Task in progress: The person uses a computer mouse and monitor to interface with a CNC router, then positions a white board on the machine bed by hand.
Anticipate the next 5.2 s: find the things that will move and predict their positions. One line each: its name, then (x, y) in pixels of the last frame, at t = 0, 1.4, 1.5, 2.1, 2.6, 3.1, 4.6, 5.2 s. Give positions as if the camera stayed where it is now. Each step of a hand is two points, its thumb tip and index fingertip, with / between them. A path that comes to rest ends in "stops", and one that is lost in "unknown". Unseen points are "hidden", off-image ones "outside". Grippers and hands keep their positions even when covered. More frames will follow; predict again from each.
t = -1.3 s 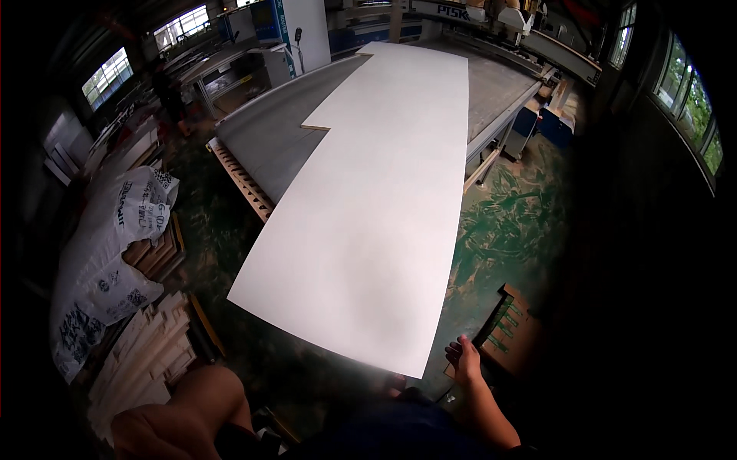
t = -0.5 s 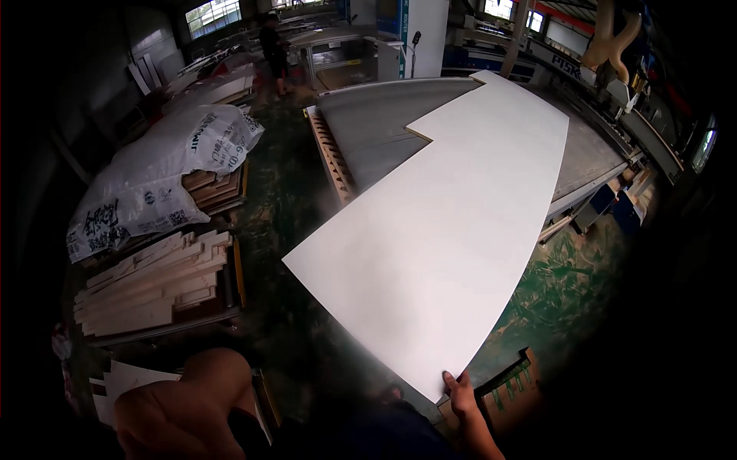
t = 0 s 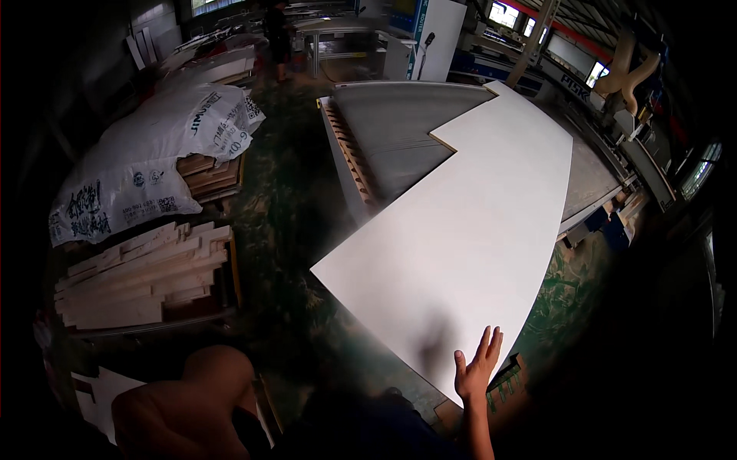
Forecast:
left hand: (144, 409)/(147, 408) (124, 454)/(121, 439) (124, 455)/(120, 440) (124, 451)/(111, 429) (126, 443)/(105, 416) (117, 422)/(107, 390) (129, 427)/(113, 428) (117, 421)/(106, 420)
right hand: (457, 352)/(491, 329) (477, 301)/(485, 296) stops

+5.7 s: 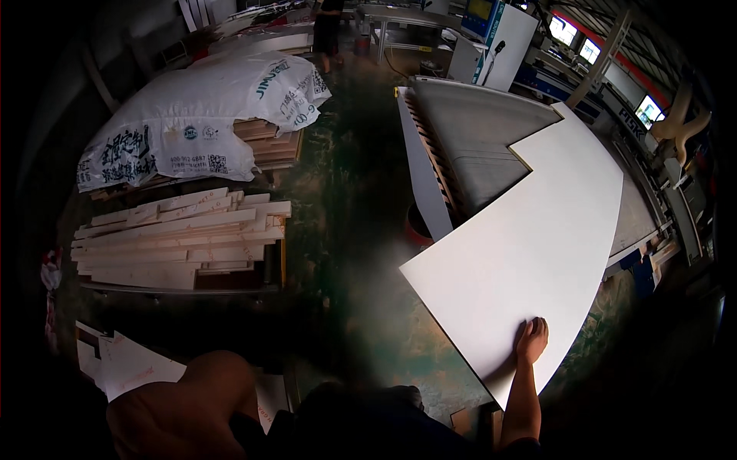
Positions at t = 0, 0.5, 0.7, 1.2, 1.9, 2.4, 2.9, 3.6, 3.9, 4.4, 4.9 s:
left hand: outside outside outside outside (194, 450)/outside (216, 345)/(190, 341) (246, 177)/(247, 148) (304, 107)/(335, 87) (321, 109)/(345, 82) (298, 112)/(325, 91) (280, 88)/(287, 83)
right hand: (531, 321)/(539, 317) (530, 322)/(539, 316) (532, 324)/(540, 318) (533, 325)/(541, 319) (530, 303)/(540, 292) (525, 300)/(535, 293) (534, 306)/(546, 305) (481, 253)/(506, 252) (486, 256)/(507, 253) (489, 259)/(508, 256) (472, 242)/(497, 234)

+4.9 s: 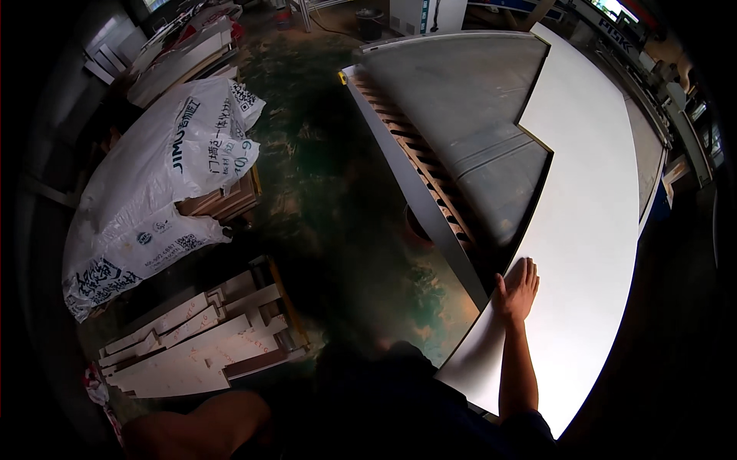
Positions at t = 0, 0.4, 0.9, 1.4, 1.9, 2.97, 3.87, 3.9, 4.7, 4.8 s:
left hand: outside (196, 402)/(174, 404) (145, 207)/(142, 191) (178, 122)/(175, 97) (220, 42)/(212, 28) outside outside outside outside outside
right hand: (501, 276)/(527, 258) (511, 280)/(520, 258) (512, 290)/(531, 267) (421, 164)/(424, 147) (353, 119)/(351, 106) (325, 72)/(332, 74) (371, 105)/(373, 107) (375, 110)/(379, 112) (391, 29)/(392, 32) (396, 8)/(398, 10)

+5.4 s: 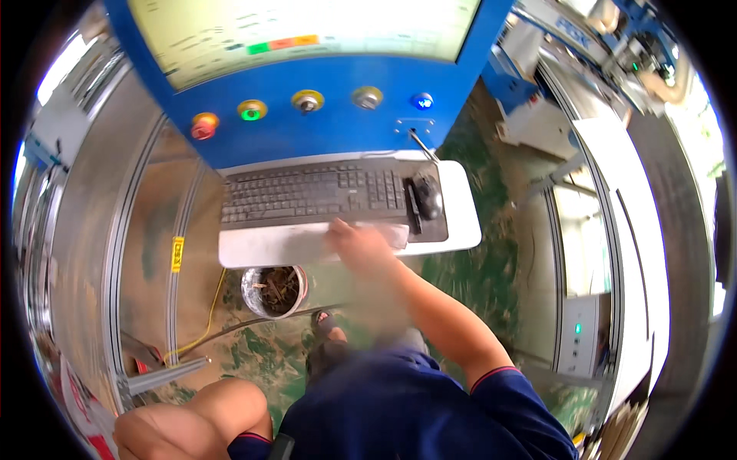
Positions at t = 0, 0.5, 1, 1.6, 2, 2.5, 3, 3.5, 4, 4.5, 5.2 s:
small metallic tool: (414, 255) (429, 205) hidden hidden hidden hidden (407, 219) (407, 219) hidden hidden hidden
left hand: outside (232, 387)/(217, 356) (417, 224)/(426, 174) (321, 272)/(314, 223) (188, 353)/(121, 311) (190, 327)/(170, 287) (208, 301)/(196, 293) (486, 330)/(470, 330) (656, 290)/(668, 283) (641, 191)/(637, 194) (621, 114)/(625, 109)
right hand: (337, 244)/(333, 241) (411, 242)/(413, 224) (371, 261)/(378, 228) (387, 224)/(397, 215) (405, 201)/(405, 201) (414, 201)/(415, 195) (467, 312)/(479, 296) (449, 378)/(459, 366) (495, 367)/(494, 370) (457, 386)/(458, 383) (551, 251)/(556, 247)

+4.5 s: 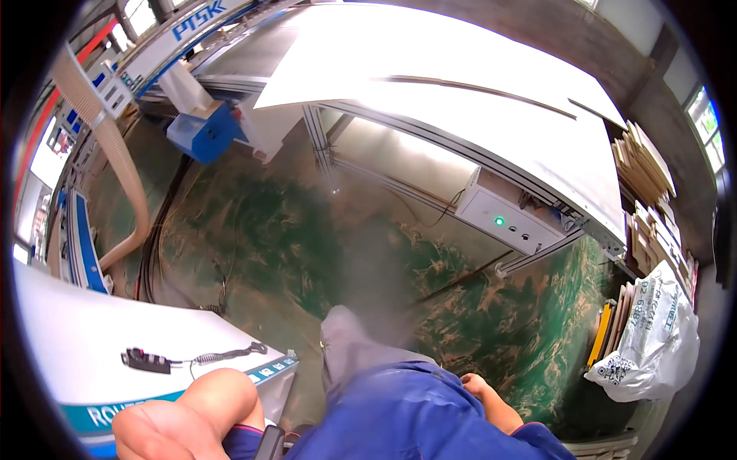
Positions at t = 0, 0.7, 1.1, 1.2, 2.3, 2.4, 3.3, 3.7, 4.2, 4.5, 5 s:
large notched white board: (449, 55) (449, 55) (366, 56) (372, 58) (353, 43) (354, 41) (376, 67) (385, 69) (390, 76) (403, 79) (413, 94)
left hand: (197, 459)/outside (158, 144)/(146, 136) (166, 96)/(153, 100) (179, 83)/(170, 79) (218, 31)/(211, 21) (213, 33)/(206, 24) (222, 30)/(225, 17) (237, 23)/(242, 17) (278, 33)/(282, 35) (306, 35)/(307, 43) (326, 14)/(340, 21)
right hand: (459, 388)/(460, 380) (378, 240)/(380, 225) (346, 88)/(364, 76) (350, 90)/(371, 80) (288, 141)/(292, 142) (287, 137)/(289, 141) (299, 206)/(297, 208) (303, 210)/(298, 220) (300, 208)/(292, 225) (296, 210)/(288, 225) (293, 216)/(286, 232)

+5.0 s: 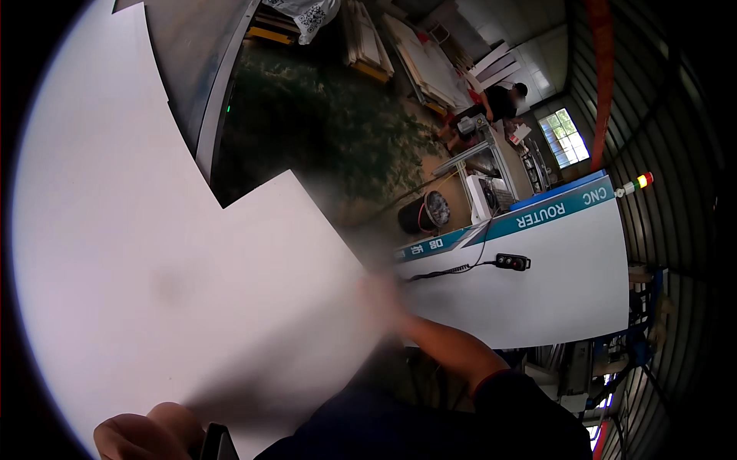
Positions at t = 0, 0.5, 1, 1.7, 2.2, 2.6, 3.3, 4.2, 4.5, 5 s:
large notched white board: (121, 224) (114, 225) (106, 225) (107, 224) (506, 202) (540, 163) (540, 163) (540, 163) hidden hidden
left hand: outside/(158, 435) outside outside outside (483, 415)/(466, 371) (571, 255)/(569, 226) (513, 104)/(520, 92) (486, 45)/(491, 46) (474, 39)/(474, 38) (469, 29)/(471, 27)
right hand: (356, 283)/(365, 283) (356, 275)/(365, 279) (360, 277)/(368, 283) (353, 276)/(362, 282) (334, 290)/(335, 295) (403, 290)/(396, 281) (368, 203)/(364, 206) (391, 184)/(389, 190) (390, 176)/(389, 180) (396, 152)/(389, 161)

